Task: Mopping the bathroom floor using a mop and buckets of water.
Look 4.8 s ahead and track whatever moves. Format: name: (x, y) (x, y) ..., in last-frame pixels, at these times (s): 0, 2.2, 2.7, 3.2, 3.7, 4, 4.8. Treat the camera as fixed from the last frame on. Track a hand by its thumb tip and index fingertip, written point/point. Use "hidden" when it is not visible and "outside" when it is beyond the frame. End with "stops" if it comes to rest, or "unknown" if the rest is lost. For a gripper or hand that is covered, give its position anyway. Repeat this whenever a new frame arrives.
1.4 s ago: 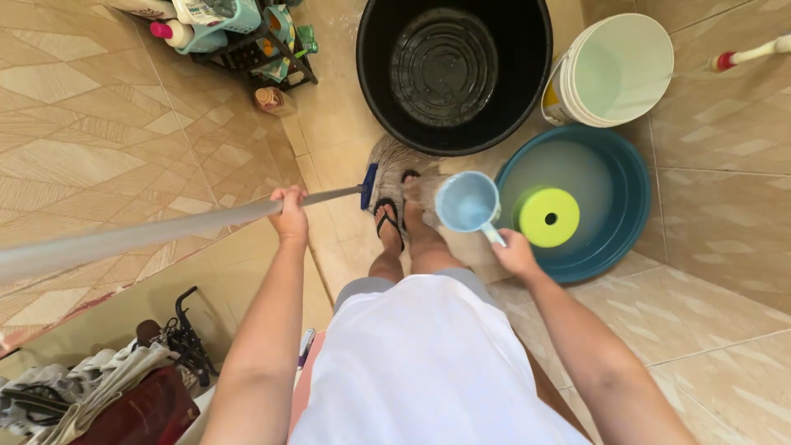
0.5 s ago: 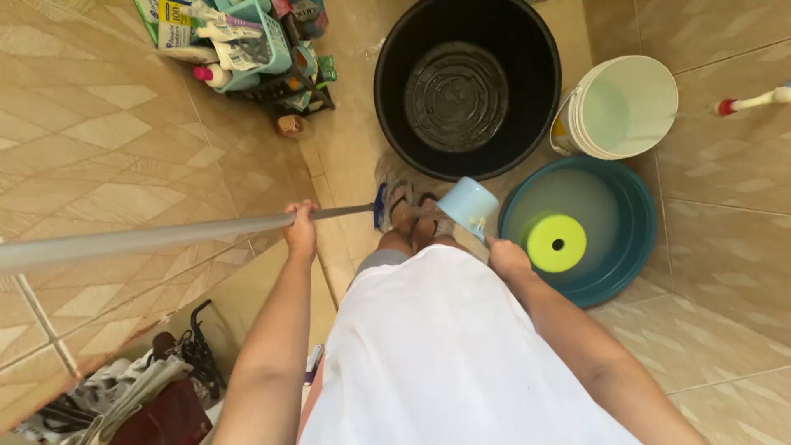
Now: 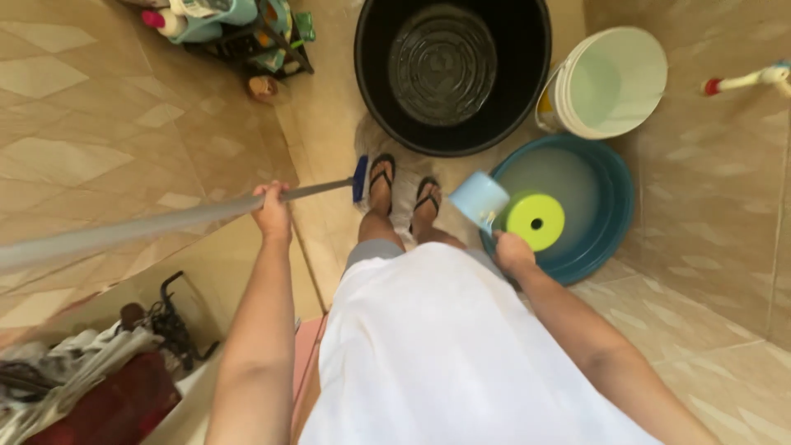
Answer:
string mop with gray handle and blue clamp: (300, 192) hidden (323, 175) (351, 217) (383, 294) (370, 289) (312, 234)
light blue plastic water dipper: (480, 200) (620, 89) (544, 156) (468, 225) (493, 244) (480, 258) (439, 259)
right hand: (500, 251)/(493, 237) (591, 129)/(594, 128) (522, 213)/(528, 206) (471, 279)/(476, 267) (484, 290)/(490, 281) (477, 302)/(486, 293) (442, 302)/(449, 287)

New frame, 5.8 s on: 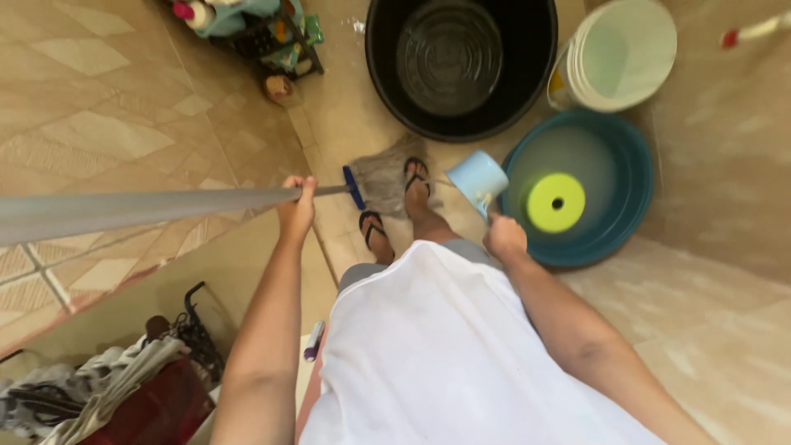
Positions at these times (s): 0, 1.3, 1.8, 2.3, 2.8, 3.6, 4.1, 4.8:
string mop with gray handle and blue clamp: (324, 190) (332, 175) (335, 162) (350, 166) (358, 173) (331, 191) (324, 170) (328, 182)
light blue plastic water dipper: (478, 178) (479, 134) (512, 121) (620, 77) (609, 83) (638, 56) (511, 103) (454, 171)
left hand: (313, 178)/(308, 191) (324, 162)/(319, 177) (327, 149)/(320, 160) (339, 159)/(334, 171) (335, 180)/(334, 188) (311, 192)/(310, 193) (314, 166)/(313, 169) (318, 179)/(318, 188)
right hand: (493, 234)/(487, 222) (504, 182)/(495, 165) (507, 179)/(517, 167) (588, 116)/(591, 124) (596, 110)/(599, 112) (623, 108)/(625, 111) (544, 151)/(542, 151) (477, 201)/(480, 194)

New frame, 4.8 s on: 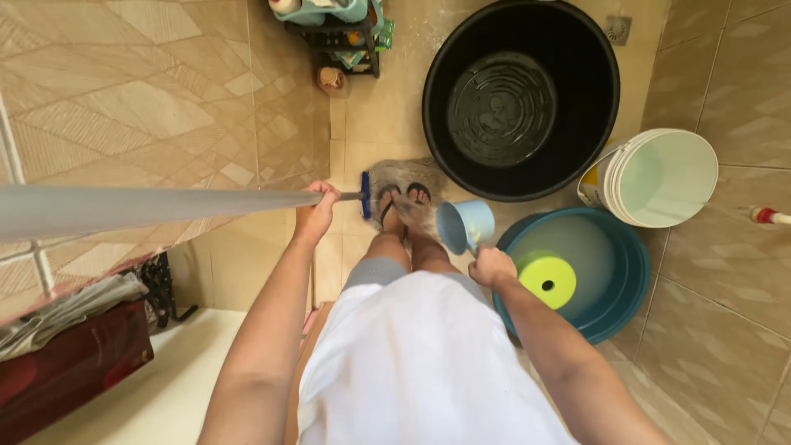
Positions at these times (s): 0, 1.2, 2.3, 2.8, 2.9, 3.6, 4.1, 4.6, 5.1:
string mop with gray handle and blue clamp: (345, 197) (338, 183) (355, 173) (342, 179) (340, 180) (321, 189) (340, 192) (339, 203) (328, 205)
light blue plastic water dipper: (465, 226) (493, 185) (640, 202) (632, 191) (610, 185) (691, 201) (545, 243) (471, 266) (473, 250)
left hand: (336, 190)/(334, 198) (328, 182)/(325, 188) (343, 161)/(341, 162) unknown
right hand: (475, 263)/(480, 256) (501, 247)/(499, 228) (595, 221)/(608, 225) (598, 199)/(603, 199) (586, 196)/(590, 197) (643, 239)/(651, 239) (532, 296)/(533, 291) (479, 306)/(484, 294) (471, 300)/(474, 284)

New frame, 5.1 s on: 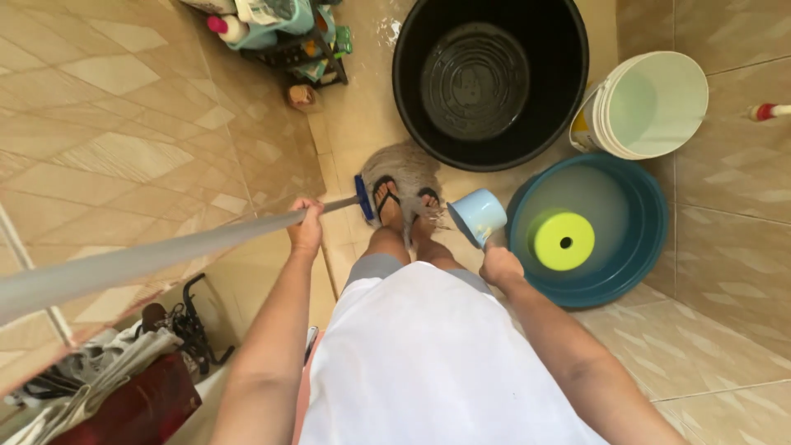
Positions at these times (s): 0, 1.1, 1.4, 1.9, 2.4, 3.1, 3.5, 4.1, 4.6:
string mop with gray handle and blue clamp: (331, 206) (329, 192) (324, 176) (329, 185) (326, 187) (368, 229) (449, 283) (438, 216) (397, 200)
light blue plastic water dipper: (478, 215) (484, 163) (484, 134) (487, 116) (537, 193) (557, 193) (560, 179) (591, 170) (641, 117)
left hand: (318, 203)/(316, 208) (317, 191)/(315, 197) (313, 166)/(311, 172) (319, 179)/(315, 186) (308, 168)/(309, 181) (338, 210)/(349, 226) (434, 280)/(421, 293) (418, 240)/(404, 240) (369, 210)/(369, 219)
right hand: (488, 263)/(487, 247) (500, 221)/(498, 201) (494, 198)/(495, 177) (508, 172)/(505, 151) (526, 240)/(533, 225) (551, 240)/(552, 227) (555, 228)/(559, 212) (571, 218)/(579, 208) (615, 146)/(623, 140)

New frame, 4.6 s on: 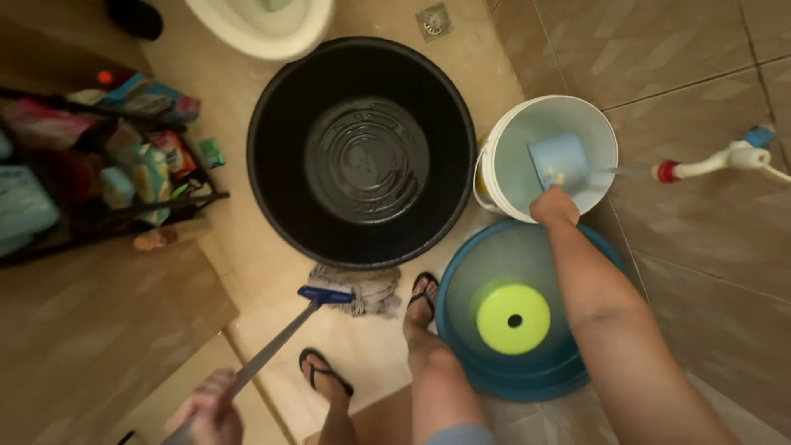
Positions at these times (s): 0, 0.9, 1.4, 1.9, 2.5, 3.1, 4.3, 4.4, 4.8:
string mop with gray handle and blue clamp: (260, 361) (251, 368) (237, 397) outside outside outside (194, 382) (194, 389) (204, 388)
light blue plastic water dipper: (559, 162) (578, 192) (470, 363) (456, 401) (404, 408) (395, 405) (365, 253) (365, 253) (383, 246)
left hand: (209, 399)/(217, 406) (212, 380)/(217, 390) (172, 387)/(184, 400) outside (171, 442)/outside (162, 436)/outside (166, 386)/(172, 397) (165, 390)/(170, 402) (179, 394)/(184, 408)
right hand: (539, 202)/(549, 190) (542, 258)/(550, 258) (452, 423)/(458, 426) outside outside outside/(410, 443) (411, 334)/(403, 310) (413, 329)/(405, 302) (435, 315)/(425, 290)

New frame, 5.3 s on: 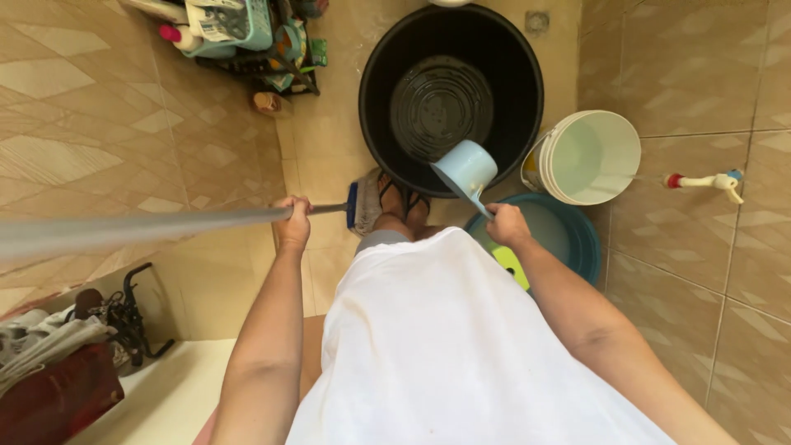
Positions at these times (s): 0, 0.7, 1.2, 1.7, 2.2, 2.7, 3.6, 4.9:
string mop with gray handle and blue clamp: (319, 209) (317, 216) (311, 233) (314, 235) (314, 227) (353, 256) (313, 260) (328, 213)
light blue plastic water dipper: (466, 169) (460, 171) (488, 231) (485, 255) (486, 230) (489, 287) (483, 295) (580, 160)
left hand: (303, 196)/(307, 207) (301, 211)/(304, 223) (297, 225)/(301, 235) (298, 229)/(300, 241) (299, 219)/(301, 229) (353, 229)/(342, 239) (311, 260)/(304, 254) (289, 199)/(291, 207)
right hand: (491, 219)/(485, 203) (486, 224)/(479, 209) (482, 282)/(486, 269) (478, 303)/(481, 289) (469, 287)/(472, 274) (451, 316)/(460, 306) (449, 323)/(457, 315) (557, 183)/(559, 181)

